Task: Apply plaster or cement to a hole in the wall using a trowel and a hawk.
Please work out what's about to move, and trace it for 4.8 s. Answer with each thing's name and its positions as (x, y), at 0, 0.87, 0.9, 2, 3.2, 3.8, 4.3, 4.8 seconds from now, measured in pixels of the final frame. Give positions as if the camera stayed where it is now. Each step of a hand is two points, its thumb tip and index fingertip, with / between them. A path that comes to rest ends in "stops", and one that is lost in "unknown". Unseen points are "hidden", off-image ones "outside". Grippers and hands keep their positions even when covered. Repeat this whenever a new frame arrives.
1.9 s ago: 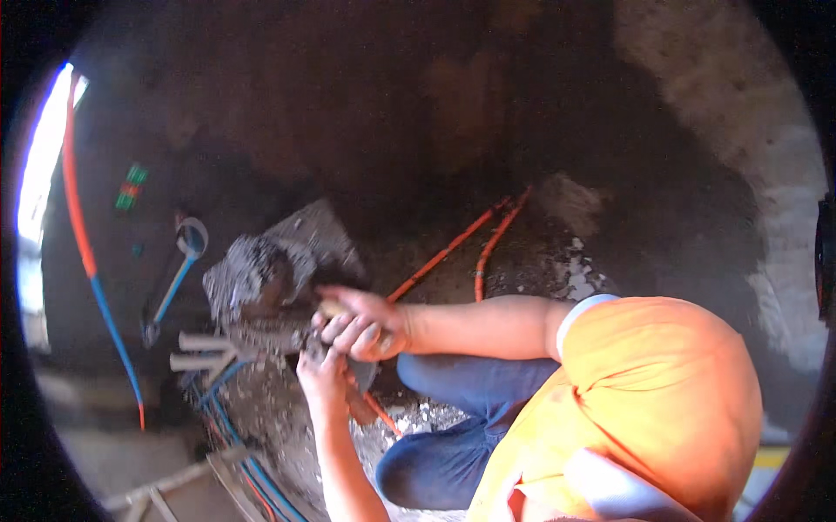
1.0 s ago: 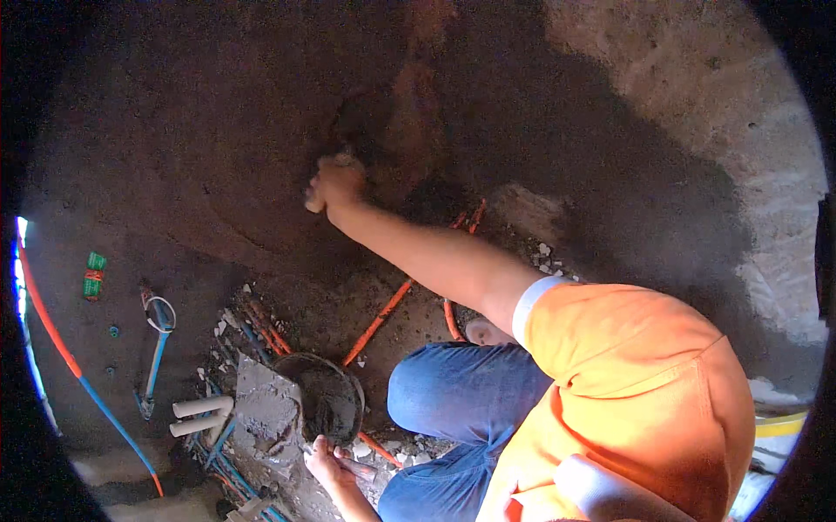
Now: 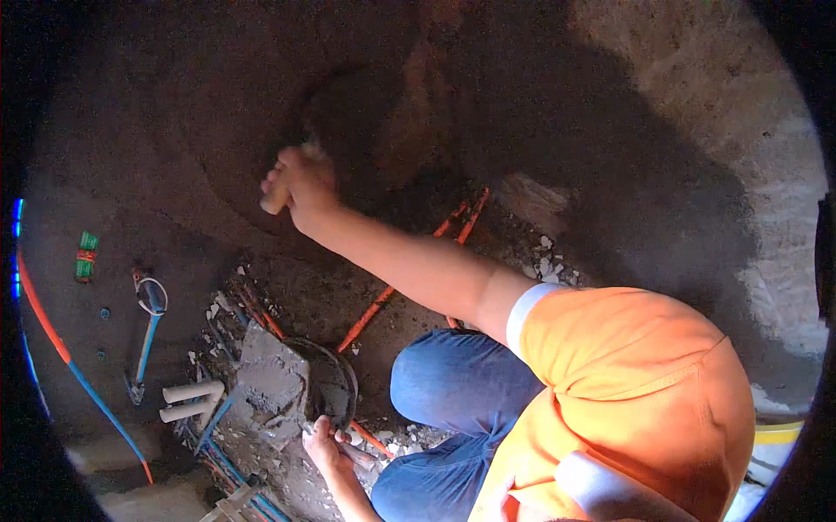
pointed trowel with wooden handle: (313, 141) (288, 380) (280, 378) (209, 350) (394, 48) (386, 144) (367, 53) (380, 81)
square plastering hawk: (274, 384) (237, 375) (232, 372) (237, 381) (266, 402) stops
left hand: (323, 418)/(323, 425) (300, 405)/(301, 410) (299, 408)/(298, 411) (303, 411)/(293, 410) (296, 420)/(303, 431) stops
right hand: (282, 155)/(286, 162) (301, 342)/(303, 332) (291, 339)/(292, 327) (255, 379)/(269, 373) (331, 53)/(329, 57) (359, 158)/(369, 168) (345, 58)/(350, 66) (352, 99)/(362, 94)

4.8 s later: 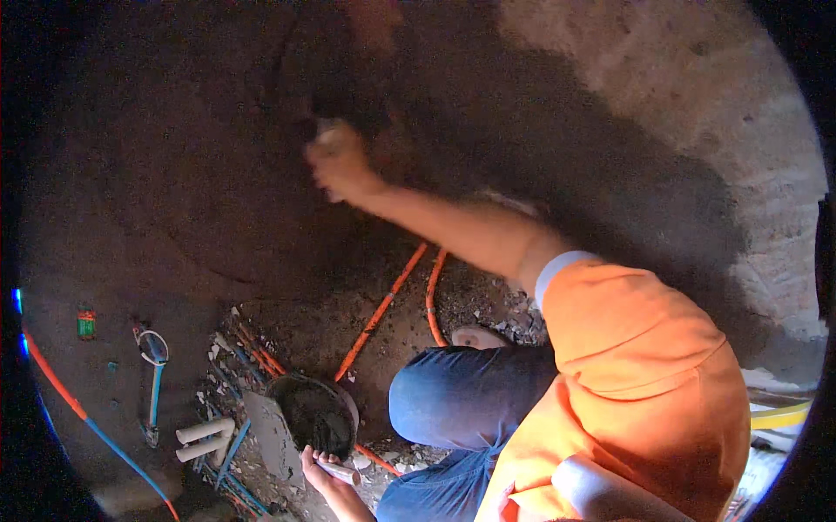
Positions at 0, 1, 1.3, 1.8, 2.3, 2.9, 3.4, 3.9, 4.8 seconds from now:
pointed trowel with wooden handle: (333, 120) (335, 141) (295, 155) (255, 166) (281, 404) (280, 400) (304, 402) (337, 438) (269, 439)
square plastering hawk: (273, 436) (274, 433) (271, 430) (273, 411) (300, 421) (376, 450) (392, 439) (391, 442) (299, 443)
left hand: (303, 447)/(311, 457) (304, 443)/(311, 454) (304, 443)/(312, 454) (316, 437)/(317, 442) (340, 446)/(338, 449) (421, 466)/(419, 467) (432, 463)/(430, 465) (433, 465)/(431, 466) (345, 445)/(346, 449)
right hand: (308, 143)/(318, 135) (310, 165)/(314, 171) (278, 191)/(282, 198) (236, 210)/(242, 212) (317, 402)/(321, 398) (287, 387)/(288, 379) (313, 392)/(313, 387) (346, 430)/(355, 426) (303, 435)/(300, 424)

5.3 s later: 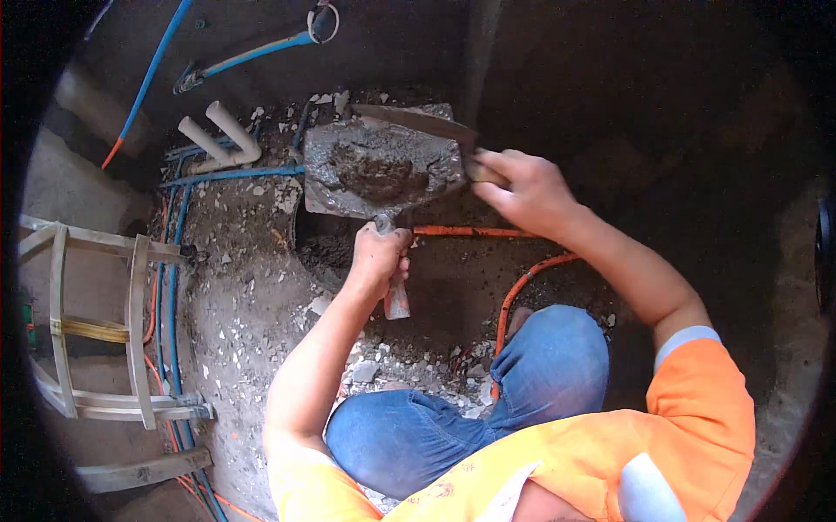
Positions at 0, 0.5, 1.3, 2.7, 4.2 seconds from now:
pointed trowel with wooden handle: (431, 129) (462, 151) (529, 185) (516, 155) (574, 113)
square plastering hawk: (383, 163) (436, 174) (466, 259) (465, 242) (463, 243)
left hand: (407, 234)/(402, 238) (447, 251)/(440, 248) (439, 316)/(436, 312) (446, 306)/(441, 303) (445, 304)/(441, 301)
right hand: (484, 194)/(486, 176) (504, 196)/(506, 177) (557, 208)/(563, 199) (539, 167)/(542, 161) (593, 146)/(598, 137)

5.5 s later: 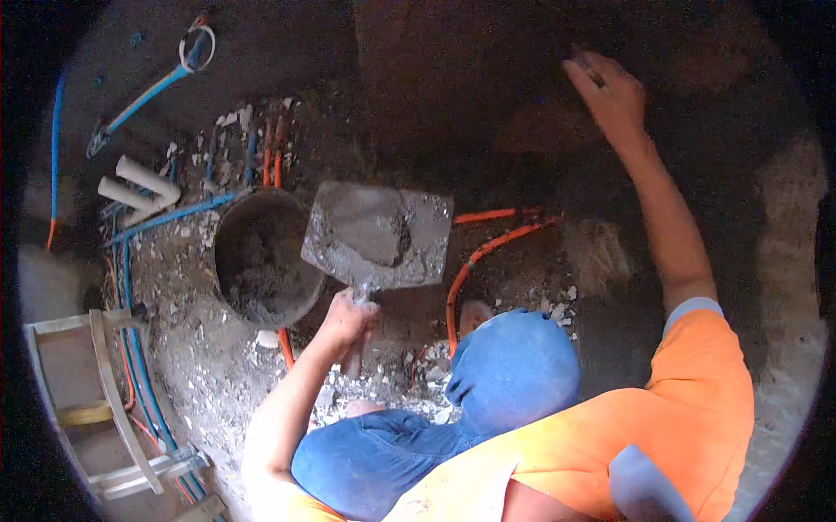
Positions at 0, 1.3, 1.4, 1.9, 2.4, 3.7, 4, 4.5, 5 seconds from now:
pointed trowel with wooden handle: (568, 50) (455, 201) (453, 194) (432, 135) (419, 165) (461, 146) (464, 143) (443, 154) (427, 155)
square plastering hawk: (378, 236) (401, 249) (399, 261) (391, 273) (397, 276) (396, 271) (395, 273) stops
left hand: (376, 308)/(370, 308) (356, 305)/(352, 286) (362, 322)/(359, 307) (365, 334)/(367, 320) (369, 331)/(369, 325) (373, 333)/(370, 324) (371, 335)/(372, 327) stops
right hand: (565, 74)/(575, 61) (499, 209)/(508, 202) (496, 201)/(498, 194) (451, 149)/(455, 137) (438, 172)/(447, 164) (480, 160)/(486, 149) (482, 154)/(487, 149) (473, 170)/(480, 162) (448, 167)/(454, 160)

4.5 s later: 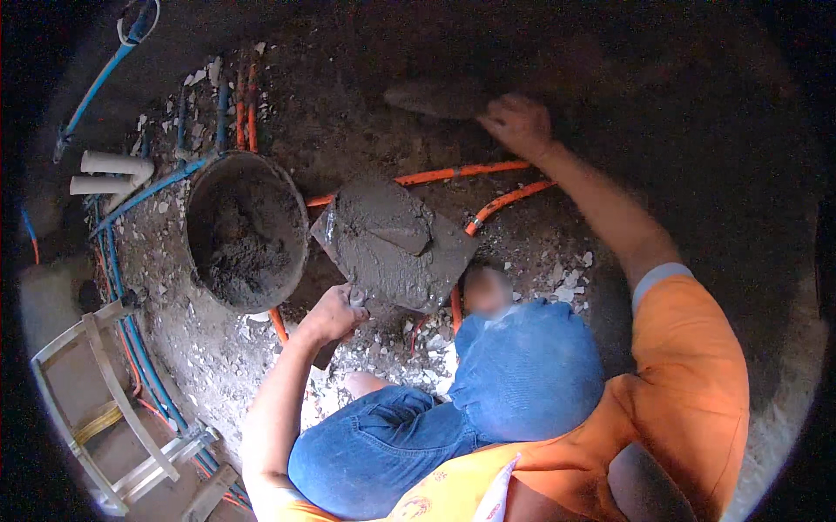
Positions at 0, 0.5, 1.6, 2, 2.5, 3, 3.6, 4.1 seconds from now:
pointed trowel with wooden handle: (447, 100) (427, 101) (383, 111) (404, 94) (409, 199) (311, 218) (489, 148) (514, 37)
square plastering hawk: (392, 244) (389, 248) (392, 249) (398, 244) (314, 174) (303, 247) (369, 206) (231, 268)
left hand: (365, 316)/(364, 303) (363, 318)/(364, 307) (367, 317)/(366, 309) (370, 316)/(369, 303) (343, 267)/(334, 262) (307, 320)/(298, 306) (314, 297)/(313, 273) (266, 349)/(258, 349)
right hand: (483, 121)/(492, 112) (452, 116)/(460, 106) (409, 124)/(417, 114) (425, 118)/(436, 105) (471, 216)/(477, 198) (380, 241)/(391, 222) (544, 166)/(552, 156) (548, 64)/(551, 48)

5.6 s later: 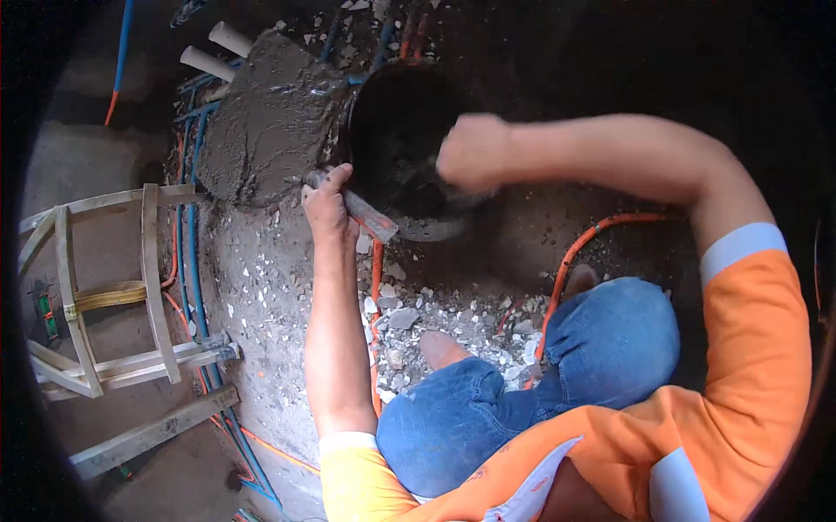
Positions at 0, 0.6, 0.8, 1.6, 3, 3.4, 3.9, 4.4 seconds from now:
pointed trowel with wooden handle: (425, 170) (450, 192) (463, 162) (399, 197) (667, 152) (713, 110) (723, 142) (744, 135)
square plastering hawk: (272, 128) (283, 140) (280, 154) (246, 194) (555, 209) (526, 204) (529, 206) (540, 203)
left hand: (347, 169)/(336, 166) (361, 190)/(345, 184) (362, 200)/(345, 194) (315, 225)/(306, 226) (514, 258)/(510, 249) (492, 260)/(489, 252) (496, 265)/(491, 260) (505, 263)/(499, 258)
right hand: (467, 167)/(471, 164) (492, 182)/(497, 177) (497, 176)/(504, 172) (424, 208)/(435, 225) (700, 194)/(704, 186) (724, 136)/(725, 128) (728, 162)/(733, 157) (754, 150)/(760, 145)

